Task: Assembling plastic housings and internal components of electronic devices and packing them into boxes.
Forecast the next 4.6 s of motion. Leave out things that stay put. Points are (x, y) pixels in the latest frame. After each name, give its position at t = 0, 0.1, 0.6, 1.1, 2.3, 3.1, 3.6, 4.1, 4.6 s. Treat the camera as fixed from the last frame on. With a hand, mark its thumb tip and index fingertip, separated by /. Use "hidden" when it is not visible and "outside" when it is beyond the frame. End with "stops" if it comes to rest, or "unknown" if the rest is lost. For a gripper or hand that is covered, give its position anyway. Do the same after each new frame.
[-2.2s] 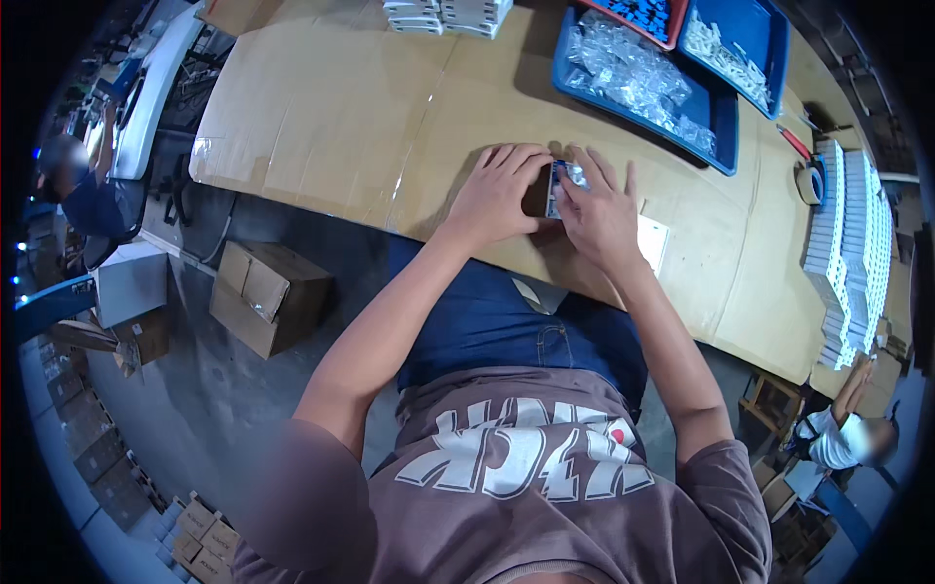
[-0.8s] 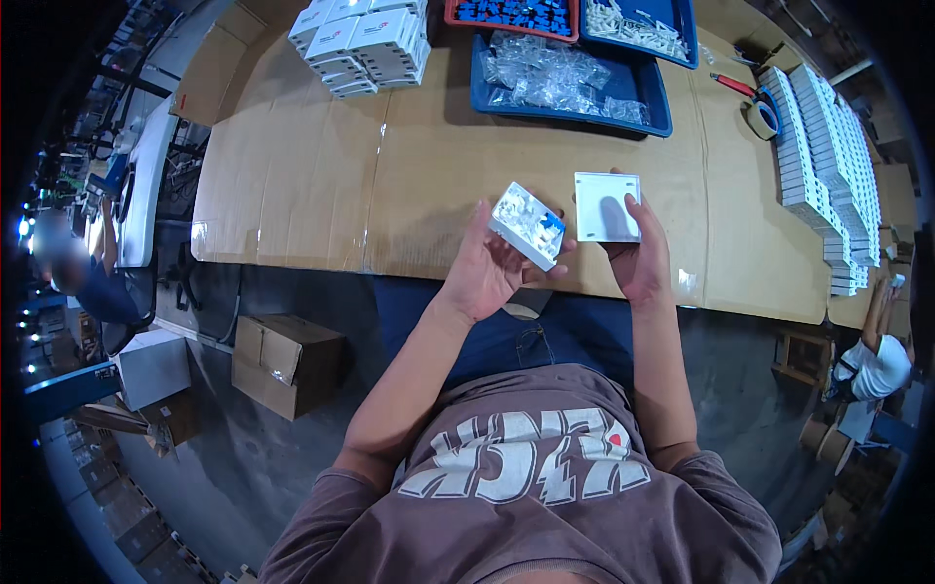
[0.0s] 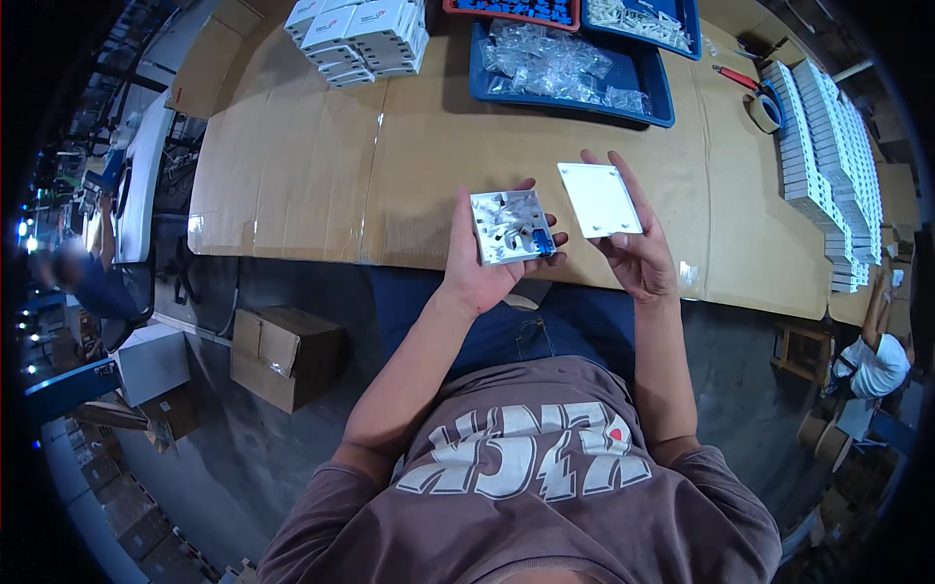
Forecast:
white housing base with blue connector: (511, 226) (511, 227) (518, 229) (531, 236) (527, 238) (530, 237) (523, 239) stops
white square housing lid: (599, 200) (604, 194) (627, 205) (578, 206) (532, 217) (534, 212) (522, 224) stops
left hand: (465, 189)/(533, 183) (465, 189)/(534, 185) (478, 191)/(546, 191) (492, 197)/(549, 210) (494, 200)/(543, 209) (491, 202)/(544, 209) (492, 201)/(541, 210) stops
right hand: (616, 239)/(610, 156) (617, 235)/(613, 155) (658, 234)/(624, 155) (592, 229)/(578, 174) (550, 254)/(533, 202) (558, 242)/(536, 202) (541, 253)/(523, 212) (529, 248)/(519, 207) (529, 246)/(514, 210)

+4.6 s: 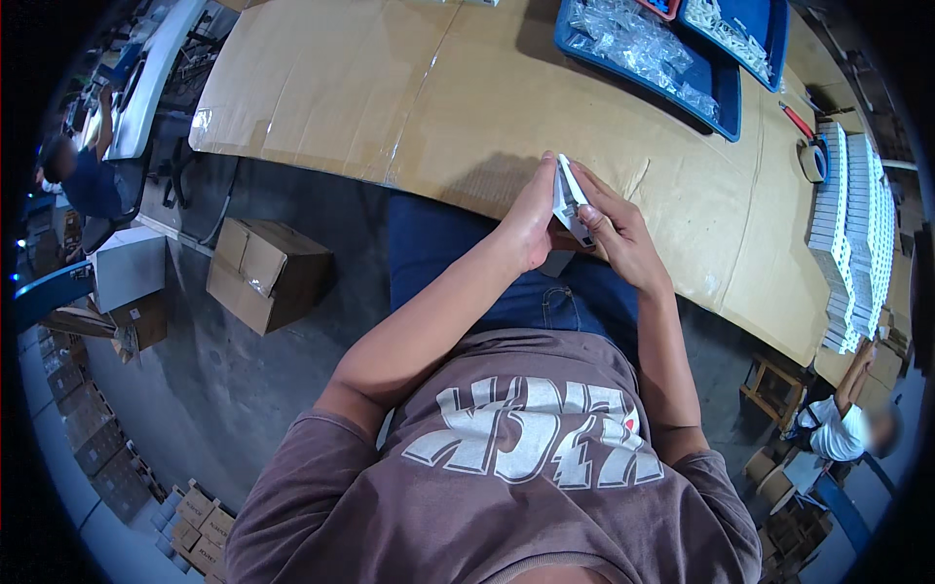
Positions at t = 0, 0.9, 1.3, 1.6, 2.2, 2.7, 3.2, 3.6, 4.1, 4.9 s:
white housing base with blue connector: (565, 204) (563, 206) (570, 196) (568, 171) (625, 194) (623, 199) (622, 204) (621, 203) (612, 204) (623, 179)
white square housing lid: (574, 185) (569, 190) (580, 187) (571, 166) (622, 202) (619, 209) (618, 215) (618, 212) (615, 217) (614, 175)
left hand: (550, 156)/(585, 178) (544, 155)/(583, 175) (556, 147)/(593, 163) (559, 150)/(576, 149) (602, 214)/(598, 151) (592, 212)/(601, 177) (585, 207)/(601, 180) (591, 212)/(600, 180) (577, 191)/(612, 223) (602, 210)/(593, 165)
right hand: (580, 211)/(572, 170) (577, 210)/(566, 173) (594, 203)/(590, 161) (597, 186)/(588, 184) (621, 214)/(646, 164) (620, 232)/(636, 193) (619, 235)/(633, 198) (621, 230)/(633, 196) (645, 209)/(652, 176) (602, 205)/(650, 152)

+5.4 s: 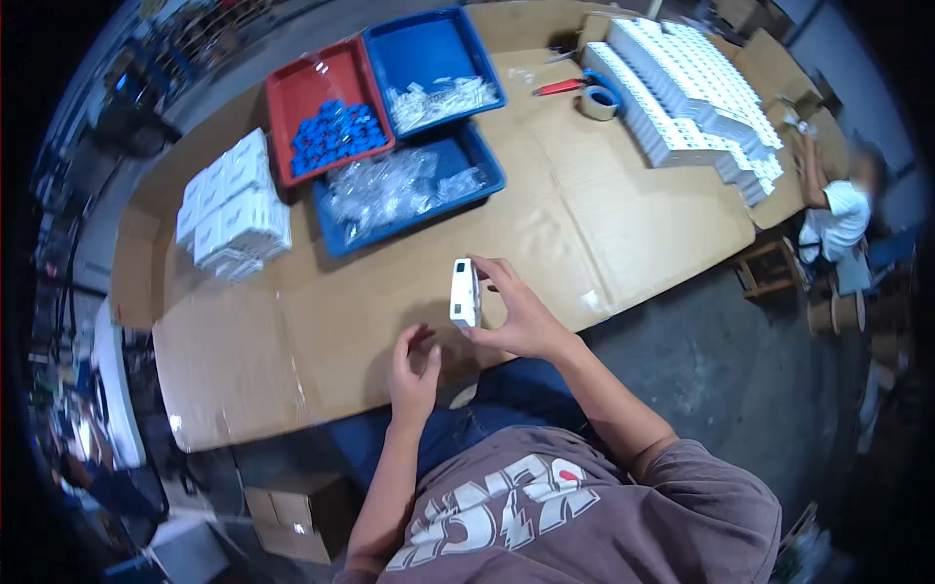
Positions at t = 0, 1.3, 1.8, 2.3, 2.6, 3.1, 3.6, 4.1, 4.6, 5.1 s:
white housing base with blue connector: (466, 292) (703, 118) (699, 121) hidden hidden hidden hidden hidden hidden hidden
white square housing lid: (459, 292) (703, 119) (699, 123) hidden hidden hidden hidden hidden hidden hidden
white plastic housing with logo cover: (194, 187) (194, 187) (194, 187) (194, 187) (194, 187) (194, 187) (213, 179) (202, 164) (166, 167) (262, 212)
left hand: (440, 347)/(427, 327) (444, 339)/(433, 331) (449, 339)/(438, 330) (408, 324)/(397, 313) (311, 320)/(299, 311) (311, 329)/(293, 317) (310, 330)/(291, 320) (310, 329)/(293, 320) (308, 330)/(293, 321) (296, 325)/(277, 315)
right hand: (474, 329)/(480, 250) (684, 114)/(710, 116) (685, 124)/(706, 123) (631, 203)/(633, 190) (490, 194)/(483, 181) (218, 167)/(217, 157) (209, 180)/(226, 157) (194, 157)/(211, 146) (192, 141)/(181, 130) (317, 191)/(286, 170)

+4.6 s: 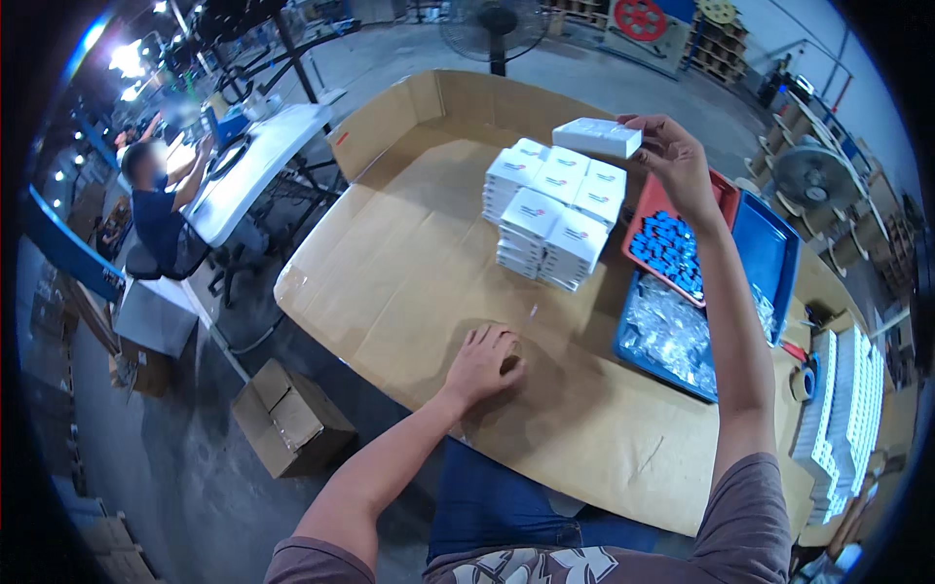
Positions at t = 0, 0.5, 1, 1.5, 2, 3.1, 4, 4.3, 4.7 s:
white plastic housing with logo cover: (596, 139) (701, 339) (629, 447) (623, 464) (620, 466) (617, 466) (615, 452) stops
left hand: (520, 364)/(512, 343) (514, 351)/(506, 326) (637, 444)/(634, 436) (622, 452)/(629, 461) (622, 452)/(629, 457) (617, 456)/(629, 460) (622, 456)/(611, 416) (618, 466)/(607, 421) (614, 472)/(602, 426)
right hand: (628, 150)/(626, 127) (720, 356)/(735, 333) (645, 468)/(656, 431) (613, 491)/(640, 449) (612, 489)/(636, 447) (623, 490)/(629, 452) (613, 477)/(633, 446) (610, 479)/(621, 451) (614, 481)/(620, 456)

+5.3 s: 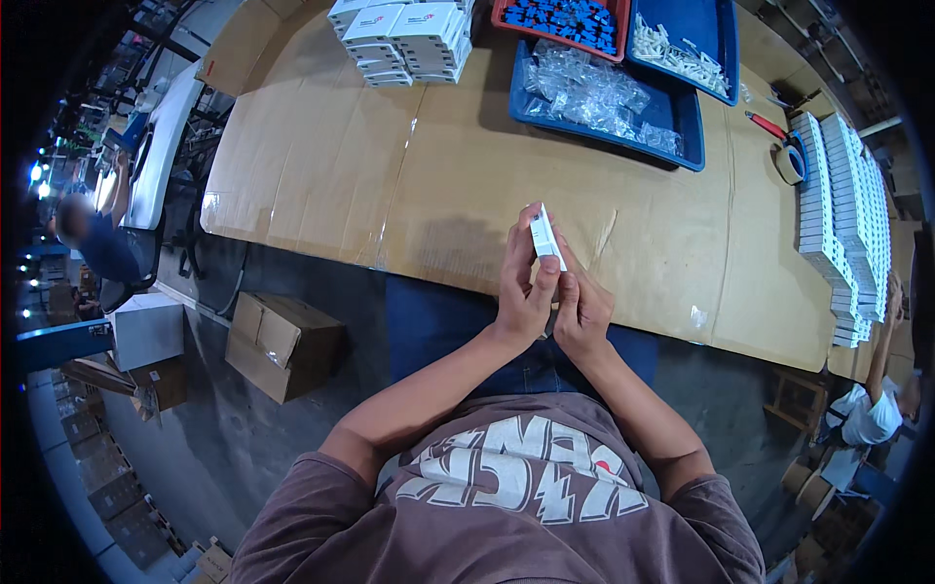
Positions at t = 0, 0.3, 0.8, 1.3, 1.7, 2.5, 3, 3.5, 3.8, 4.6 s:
white plastic housing with logo cover: (546, 239) (544, 241) (555, 250) (546, 260) (549, 266) (554, 250) (566, 267) (564, 270) (564, 270) (555, 250)
left hand: (551, 259)/(533, 210) (548, 263)/(534, 213) (570, 284)/(544, 202) (563, 296)/(546, 217) (552, 295)/(545, 223) (560, 288)/(543, 200) (533, 222)/(585, 229) (538, 232)/(580, 238) (539, 236)/(578, 242) (575, 288)/(551, 206)
right hand: (564, 272)/(559, 239) (566, 271)/(559, 240) (564, 242)/(554, 226) (553, 251)/(541, 233) (567, 262)/(540, 290) (590, 243)/(547, 241) (546, 307)/(565, 222) (559, 308)/(566, 234) (570, 301)/(566, 233) (565, 240)/(546, 232)

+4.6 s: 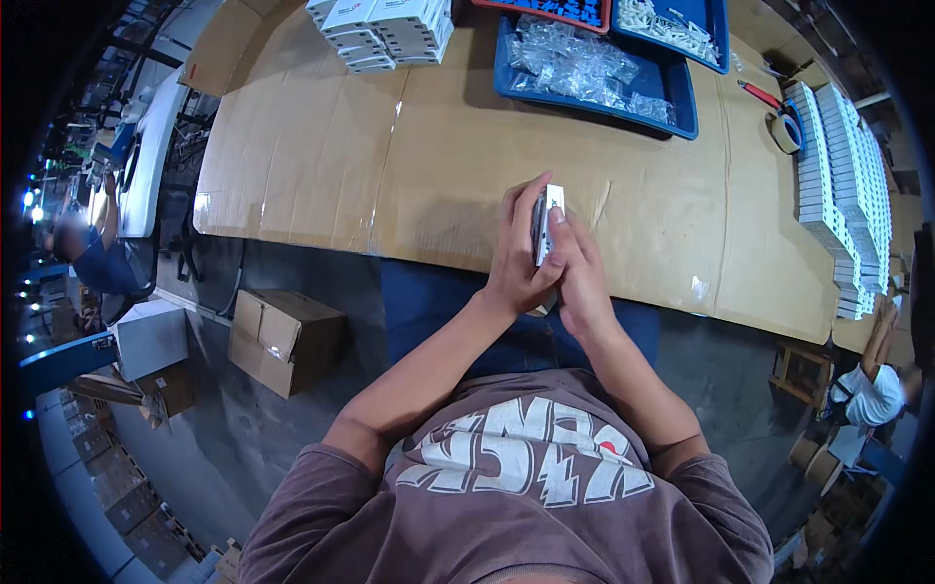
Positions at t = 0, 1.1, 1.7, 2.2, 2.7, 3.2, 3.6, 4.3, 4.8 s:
white plastic housing with logo cover: (548, 223) (521, 211) (552, 242) (549, 237) (542, 222) (542, 220) (535, 225) (536, 230) (549, 219)
left hand: (569, 260)/(541, 179) (503, 214)/(532, 183) (522, 208)/(564, 213) (521, 202)/(565, 210) (515, 193)/(541, 203) (563, 256)/(535, 176) (546, 256)/(531, 185) (524, 245)/(534, 192) (550, 236)/(527, 171)
right hand: (557, 213)/(538, 206) (536, 258)/(550, 200) (544, 285)/(554, 211) (558, 263)/(551, 204) (590, 208)/(574, 200) (551, 216)/(540, 207) (537, 227)/(525, 210) (556, 225)/(532, 258) (569, 219)/(545, 230)

